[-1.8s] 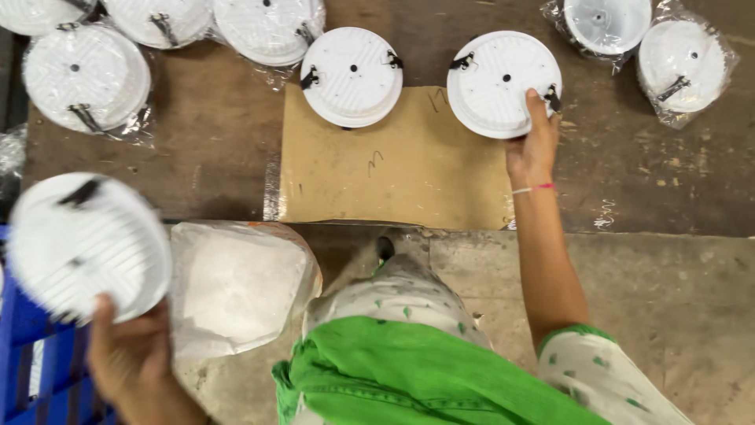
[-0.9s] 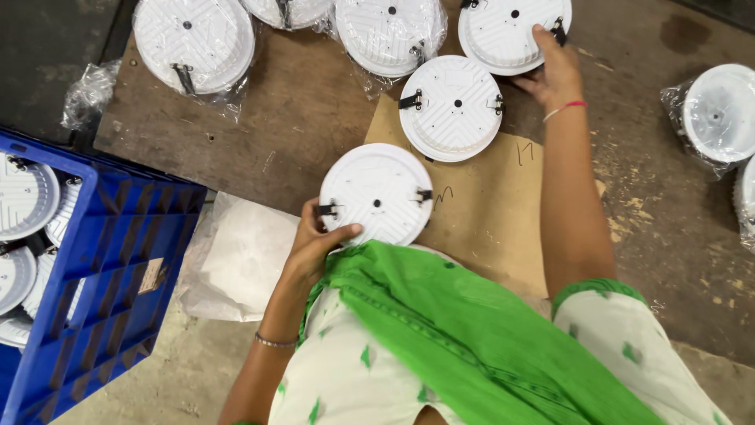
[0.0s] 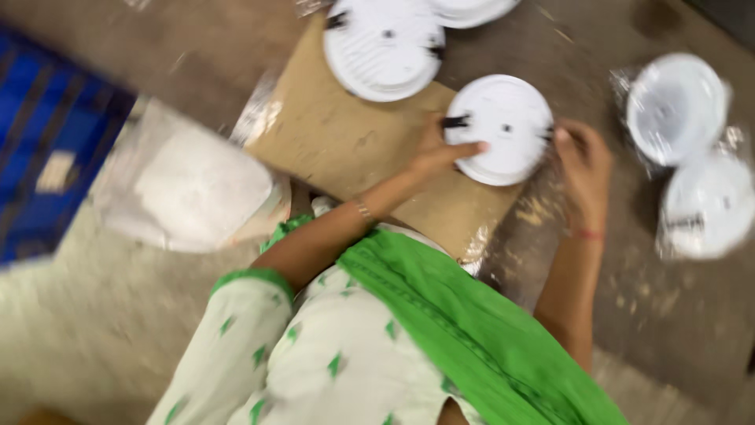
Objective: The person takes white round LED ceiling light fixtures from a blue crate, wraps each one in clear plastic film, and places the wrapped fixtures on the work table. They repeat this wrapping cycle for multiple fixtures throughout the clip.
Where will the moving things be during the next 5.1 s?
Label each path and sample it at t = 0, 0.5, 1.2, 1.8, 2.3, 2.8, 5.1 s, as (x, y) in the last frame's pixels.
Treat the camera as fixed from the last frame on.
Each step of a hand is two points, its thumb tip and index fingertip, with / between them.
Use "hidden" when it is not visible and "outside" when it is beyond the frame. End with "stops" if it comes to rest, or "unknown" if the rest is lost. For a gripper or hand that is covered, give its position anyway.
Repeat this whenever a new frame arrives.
clear plastic bag: hidden hidden hidden (176, 172) (257, 140) (342, 138) (349, 303)
left hand: (482, 146)/(462, 123) (357, 177)/(365, 179) (224, 207)/(222, 208) (172, 178)/(150, 168) (192, 145)/(167, 115) (232, 102)/(230, 99) (262, 418)/(241, 374)
right hand: (561, 135)/(560, 127) (411, 151)/(406, 145) (340, 176)/(328, 146) (321, 171)/(310, 139) (313, 110)/(314, 107) (422, 116)/(419, 124) (737, 172)/outside

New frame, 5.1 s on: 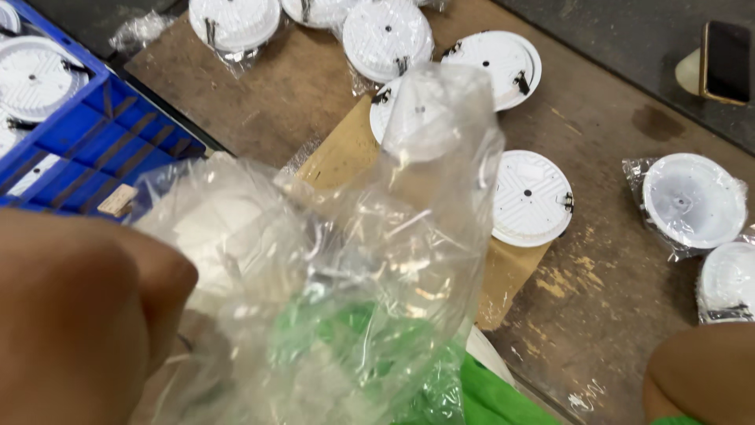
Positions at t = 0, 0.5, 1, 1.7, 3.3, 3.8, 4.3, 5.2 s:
clear plastic bag: (342, 260) (238, 168) (303, 147) (336, 179) (172, 90) (143, 74) (206, 72) (369, 188)
left hand: (236, 332)/(227, 314) (138, 75)/(155, 128) (372, 72)/(371, 47) (406, 137)/(400, 125) (58, 161)/(53, 113) (29, 122)/(48, 87) outside (308, 148)/(304, 152)
right hand: (719, 179)/(735, 119) (678, 138)/(693, 79) (395, 127)/(415, 70) (387, 178)/(372, 175) unknown

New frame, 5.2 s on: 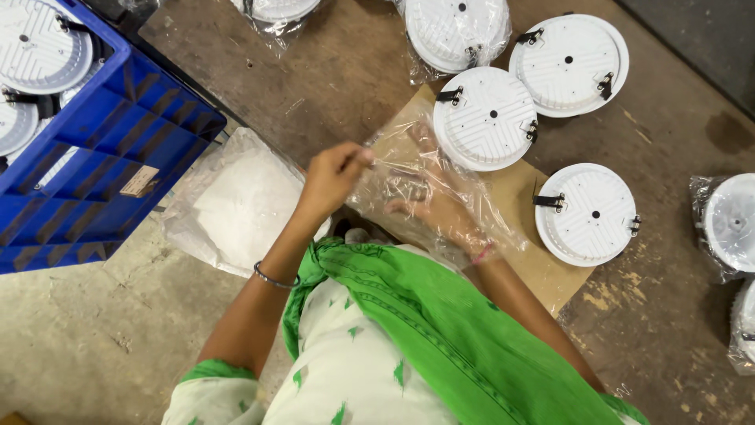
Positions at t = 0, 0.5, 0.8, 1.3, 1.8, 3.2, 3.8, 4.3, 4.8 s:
white round LED fixture: (485, 118) (485, 118) (485, 118) (487, 118) (482, 129) (480, 131) (461, 160) (449, 169) (442, 172)
clear plastic bag: (425, 189) (363, 137) (358, 121) (350, 107) (335, 101) (340, 98) (326, 93) (342, 110) (360, 101)
left hand: (363, 142)/(353, 143) (308, 102)/(288, 88) (409, 177)/(403, 123) (384, 137)/(396, 103) (371, 126)/(383, 88) (373, 122)/(387, 89) (379, 111)/(385, 81) (414, 160)/(425, 120) (438, 178)/(449, 139)
right hand: (385, 211)/(422, 131) (393, 220)/(446, 135) (409, 205)/(427, 147) (482, 171)/(519, 123) (488, 189)/(499, 148) (513, 163)/(507, 157) (499, 177)/(496, 167) (478, 192)/(471, 177) (467, 197)/(466, 177)

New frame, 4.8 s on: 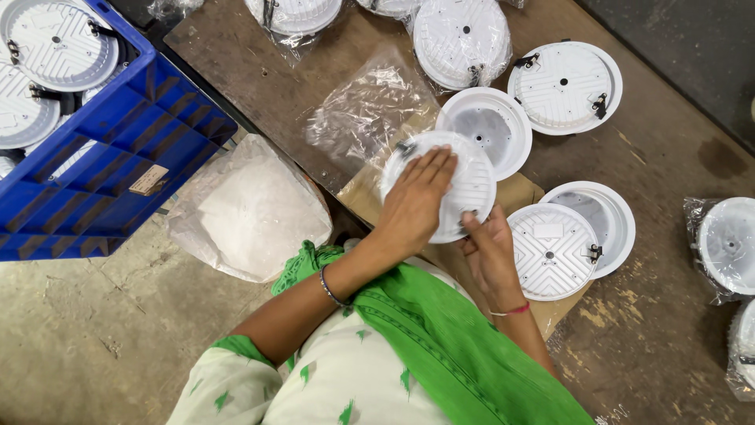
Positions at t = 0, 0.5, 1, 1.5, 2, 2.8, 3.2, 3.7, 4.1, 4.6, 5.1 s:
white round LED fixture: (446, 185) (399, 173) (392, 169) (417, 198) (433, 219) (423, 229) (436, 239) (441, 235) (443, 239) (436, 238) (437, 234)
clear plastic bag: (368, 116) (390, 172) (393, 171) (421, 164) (444, 193) (416, 197) (433, 211) (442, 214) (444, 218) (431, 219) (439, 225)
left hand: (442, 192)/(453, 155) (458, 231)/(475, 196) (381, 213)/(416, 183) (410, 148)/(412, 140) (432, 163)/(436, 161) (418, 183)/(413, 170) (422, 192)/(438, 178) (453, 248)/(453, 196) (450, 239)/(448, 202) (435, 224)/(435, 174) (428, 216)/(445, 200)
right hand: (469, 212)/(468, 193) (454, 195)/(433, 187) (425, 188)/(417, 176) (530, 173)/(521, 160) (475, 188)/(461, 180) (440, 203)/(434, 182) (444, 201)/(436, 190) (465, 203)/(440, 181) (462, 211)/(444, 187) (448, 208)/(438, 190) (456, 205)/(446, 195)

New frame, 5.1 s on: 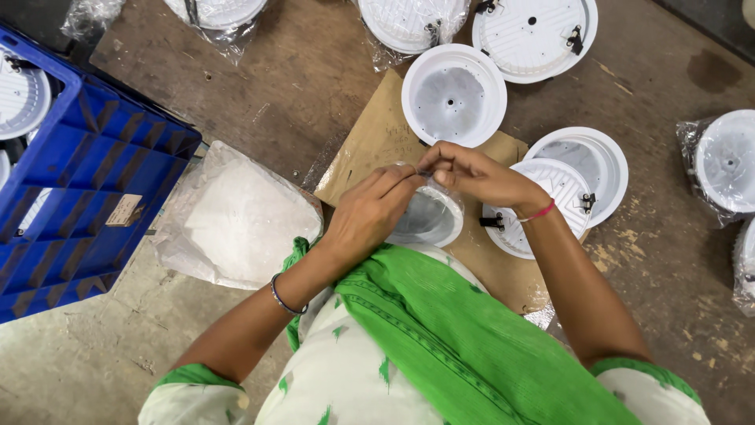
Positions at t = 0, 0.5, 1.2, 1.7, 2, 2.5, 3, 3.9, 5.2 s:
white round LED fixture: (421, 213) (408, 212) (408, 182) (314, 85) (307, 44) stops
white round LED fixture: (454, 97) (454, 97) (454, 97) (454, 97) (454, 97) (454, 97) (445, 104) (436, 154) (443, 143)
clear plastic bag: (423, 201) (409, 205) (406, 179) (315, 90) (307, 48) stops
left hand: (405, 199)/(419, 180) (416, 179)/(420, 171) (371, 132)/(362, 112) (279, 86)/(286, 80) (281, 40)/(248, 35) (409, 150)/(412, 109) (417, 142)/(416, 129) (392, 180)/(397, 176) (302, 230)/(281, 218)
right hand: (434, 179)/(422, 171) (433, 175)/(428, 168) (434, 140)/(436, 140) (410, 144)/(402, 132) (420, 197)/(409, 189) (439, 197)/(437, 185) (480, 222)/(476, 212) (492, 257)/(484, 244) (381, 232)/(374, 220)

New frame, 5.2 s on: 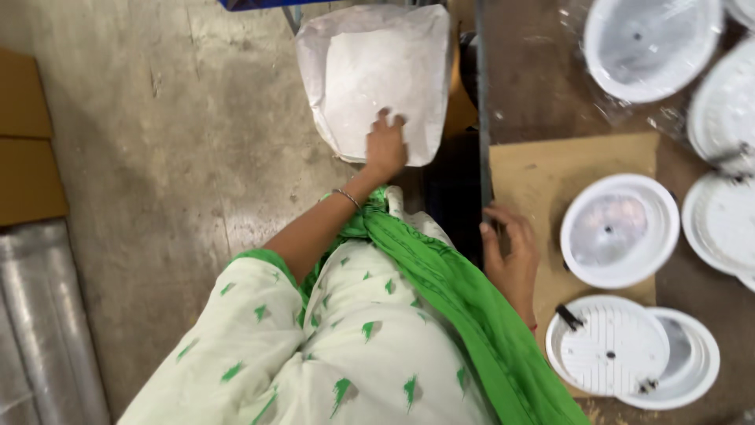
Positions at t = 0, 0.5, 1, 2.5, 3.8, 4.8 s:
clear plastic bag: hidden hidden (377, 87) (554, 182) (574, 183) (557, 155)
left hand: (406, 144)/(404, 117) (355, 121)/(353, 118) (375, 74)/(375, 55) (502, 100)/(512, 69) (531, 141)/(560, 95) (544, 193)/(600, 177)
right hand: (487, 228)/(492, 214) (490, 187)/(505, 169) (484, 177)/(498, 159) (632, 262)/(634, 274) (518, 286)/(641, 248) (513, 261)/(520, 254)

